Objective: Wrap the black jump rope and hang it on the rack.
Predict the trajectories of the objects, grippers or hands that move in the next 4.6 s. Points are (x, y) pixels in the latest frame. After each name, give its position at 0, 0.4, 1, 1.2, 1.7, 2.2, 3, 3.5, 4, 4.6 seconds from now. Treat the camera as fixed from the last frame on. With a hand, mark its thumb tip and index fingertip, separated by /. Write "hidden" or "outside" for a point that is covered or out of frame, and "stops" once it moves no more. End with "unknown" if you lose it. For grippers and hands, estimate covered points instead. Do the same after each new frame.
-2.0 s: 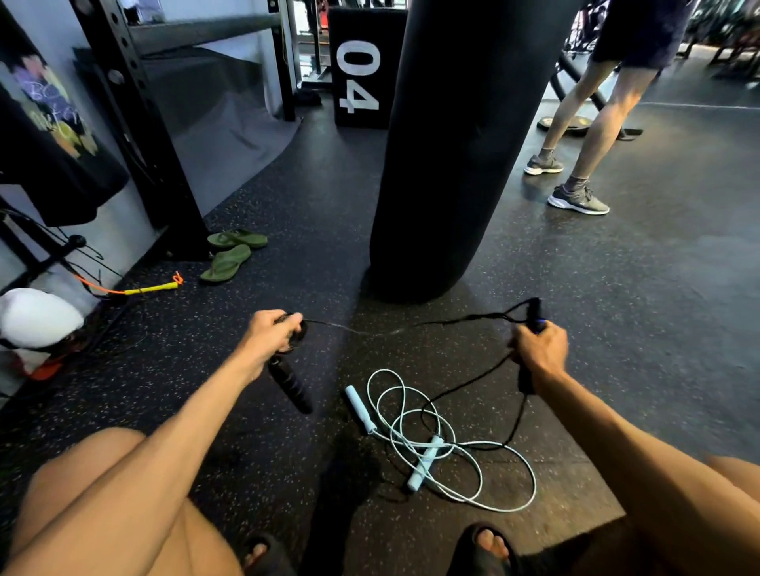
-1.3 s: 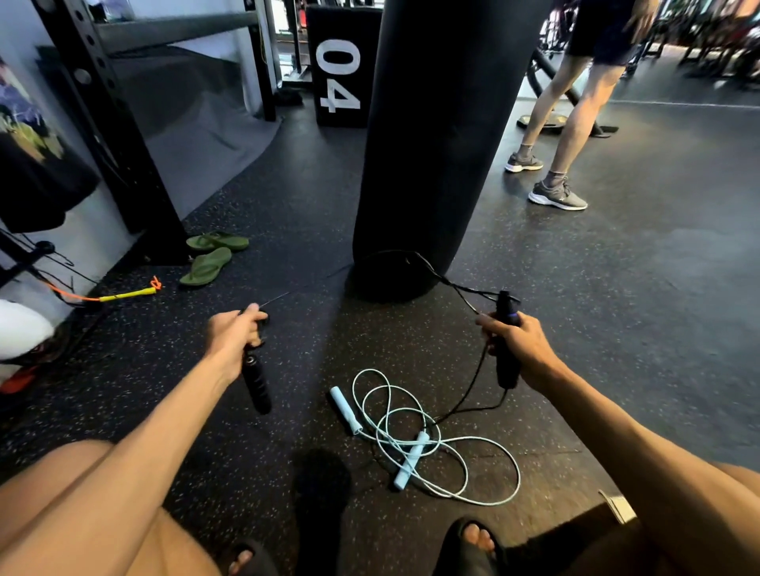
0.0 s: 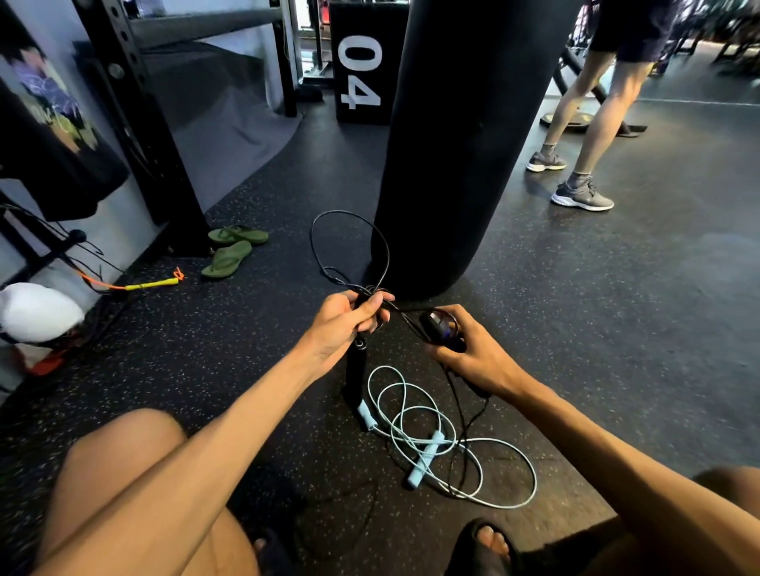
black jump rope: (394, 310) (387, 310) (398, 318) (403, 324) (403, 336) (407, 324) (408, 328) (403, 322) (397, 328) (380, 354)
left hand: (382, 300)/(393, 301) (376, 294)/(376, 300) (404, 312)/(395, 323) (405, 321)/(401, 321) (384, 326)/(378, 325) (398, 311)/(395, 317) (401, 310)/(398, 319) (399, 311)/(391, 324) (399, 324)/(396, 331) (374, 357)/(367, 358)
right hand: (426, 350)/(429, 320) (455, 338)/(466, 328) (403, 331)/(406, 329) (405, 327)/(405, 331) (426, 311)/(432, 320) (420, 314)/(422, 319) (418, 305)/(422, 333) (411, 311)/(415, 331) (408, 303)/(400, 295) (434, 290)/(445, 294)

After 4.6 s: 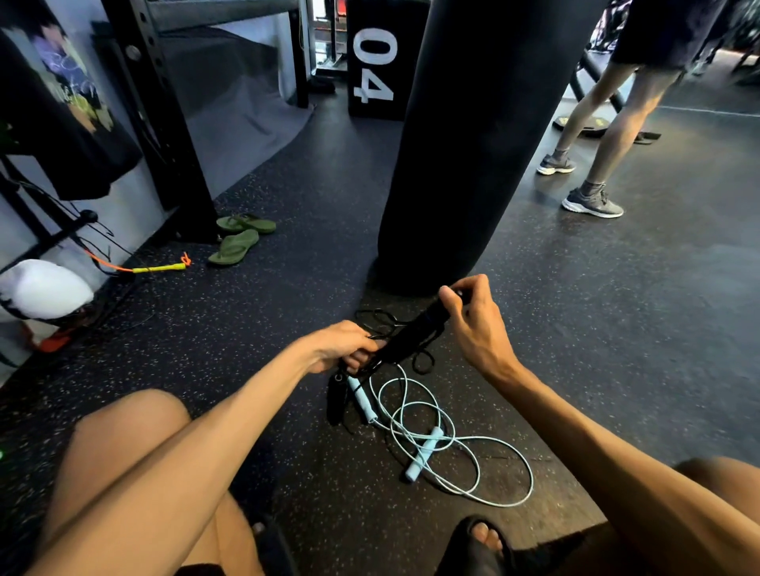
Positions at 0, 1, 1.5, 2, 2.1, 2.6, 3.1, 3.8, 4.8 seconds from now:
black jump rope: (387, 347) (368, 352) (373, 353) (381, 353) (406, 360) (431, 330) (439, 336) (409, 373) (399, 362)
left hand: (380, 350)/(374, 351) (368, 339)/(361, 345) (372, 321)/(361, 331) (371, 324)/(357, 335) (343, 302)/(333, 321) (256, 291)/(254, 304) (298, 283)/(304, 304) (414, 345)/(411, 355) (379, 304)/(380, 318)
right hand: (445, 286)/(455, 290) (418, 347)/(417, 333) (380, 340)/(391, 331) (407, 313)/(414, 329) (441, 305)/(450, 326) (534, 348)/(535, 368) (481, 332)/(490, 351) (442, 333)/(445, 356) (429, 347)/(446, 366)

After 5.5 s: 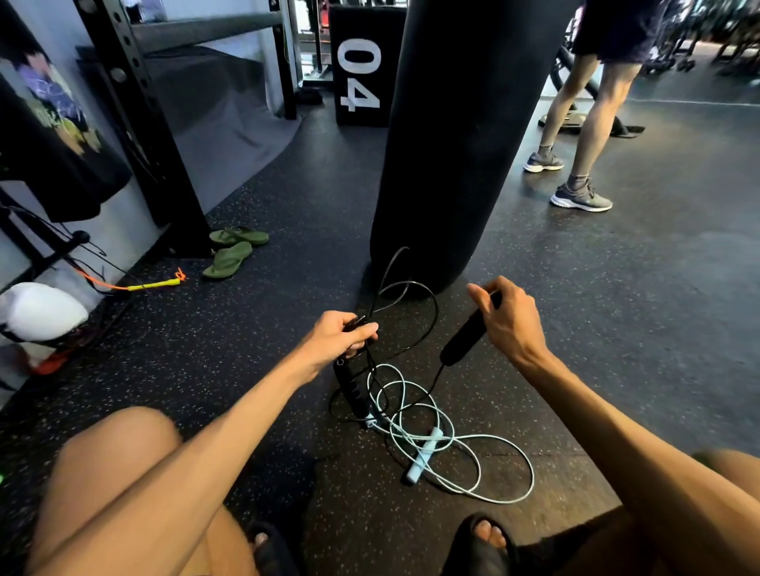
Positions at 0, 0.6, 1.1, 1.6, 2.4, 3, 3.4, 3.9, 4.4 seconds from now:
black jump rope: (382, 354) (374, 352) (380, 360) (380, 319) (401, 315) (393, 330) (408, 283) (412, 267) (401, 305)
left hand: (377, 325)/(375, 339) (361, 306)/(351, 326) (353, 271)/(339, 291) (302, 250)/(310, 249) (388, 298)/(382, 326) (329, 272)/(308, 287) (294, 276)/(282, 291) (284, 277)/(271, 289) (284, 265)/(266, 283)
right hand: (469, 286)/(478, 301) (462, 327)/(457, 312) (387, 349)/(388, 355) (395, 345)/(403, 346) (411, 298)/(413, 311) (443, 304)/(442, 315) (513, 264)/(514, 262) (541, 256)/(555, 238) (506, 294)/(499, 289)

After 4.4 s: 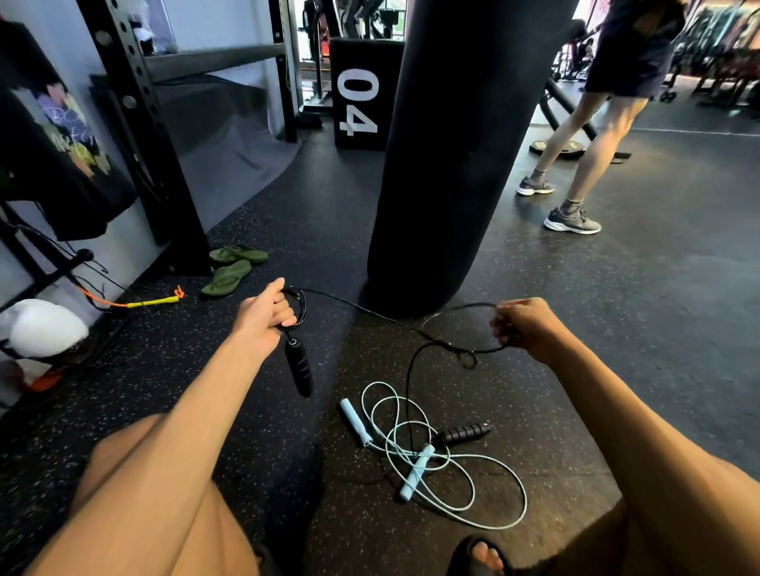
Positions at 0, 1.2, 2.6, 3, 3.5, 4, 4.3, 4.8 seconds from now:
black jump rope: (398, 323) (378, 330) (392, 355) (373, 327) (366, 290) (367, 306) (351, 311) (377, 330)
left hand: (286, 284)/(269, 301) (351, 273)/(354, 281) (392, 339)/(366, 345) (360, 300)/(342, 311) (306, 291)/(299, 297) (286, 291)/(277, 298) (320, 292)/(301, 303) (345, 297)/(329, 311)
right hand: (498, 313)/(491, 308) (411, 315)/(411, 338) (420, 333)/(408, 333) (408, 334)/(402, 344) (459, 308)/(465, 315) (525, 326)/(524, 344) (460, 346)/(462, 323) (402, 336)/(398, 340)

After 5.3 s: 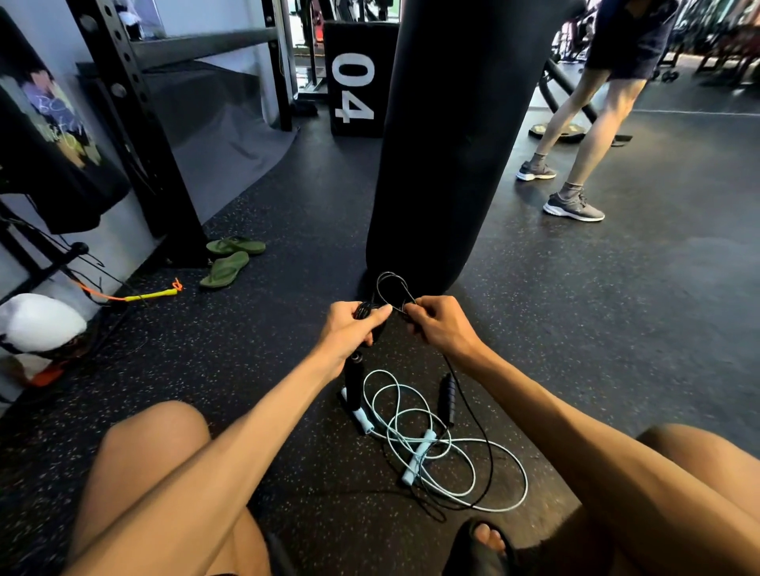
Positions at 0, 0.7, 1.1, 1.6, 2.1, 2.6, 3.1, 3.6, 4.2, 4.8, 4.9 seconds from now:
black jump rope: (389, 315) (389, 332) (408, 344) (422, 372) (417, 386) (416, 344) (398, 318) (385, 318) (384, 322) (386, 329) (387, 331)
left hand: (389, 306)/(374, 323) (363, 293)/(372, 313) (390, 310)/(393, 333) (399, 343)/(399, 361) (400, 347)/(398, 362) (395, 299)/(391, 319) (360, 282)/(356, 303) (351, 277)/(336, 301) (365, 316)/(351, 335) (368, 317)/(352, 326) (371, 317)/(355, 323)
right hand: (407, 306)/(405, 325) (418, 335)/(422, 350) (431, 342)/(428, 355) (475, 390)/(474, 400) (442, 401)/(454, 407) (442, 362)/(440, 352) (444, 333)/(427, 321) (410, 303)/(411, 345) (408, 295)/(391, 285) (402, 309)/(405, 300) (402, 303)/(408, 298)

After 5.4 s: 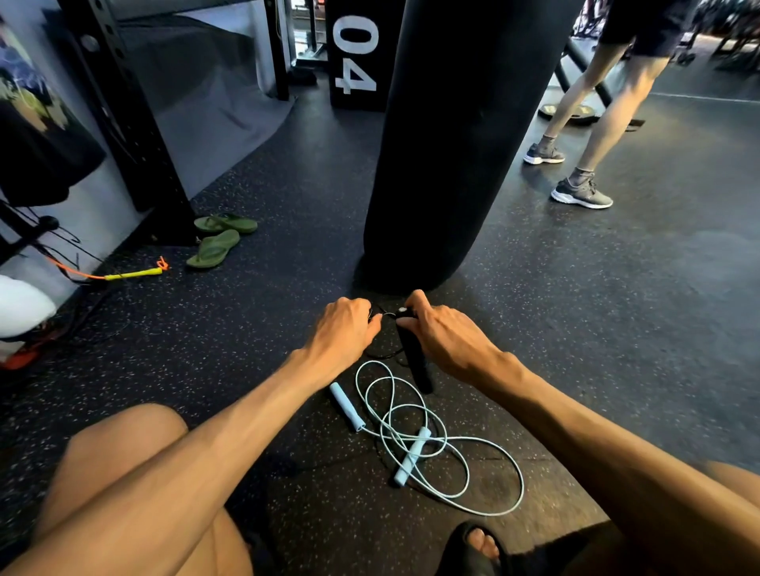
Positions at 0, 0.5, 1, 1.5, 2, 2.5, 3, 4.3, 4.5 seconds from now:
black jump rope: (389, 333) (386, 337) (394, 373) (384, 330) (325, 352) (358, 342) (371, 336) (344, 310) (356, 330)
left hand: (381, 313)/(363, 325) (385, 328)/(369, 338) (384, 375)/(365, 371) (316, 291)/(308, 317) (233, 267)/(242, 295) (353, 283)/(351, 302) (361, 284)/(370, 294) (332, 276)/(325, 293) (356, 286)/(352, 303)
right hand: (398, 317)/(411, 308) (400, 314)/(397, 301) (472, 247)/(472, 255) (440, 326)/(458, 346) (505, 398)/(523, 392) (457, 366)/(458, 356) (372, 314)/(376, 320) (481, 313)/(471, 305) (417, 299)/(408, 289)

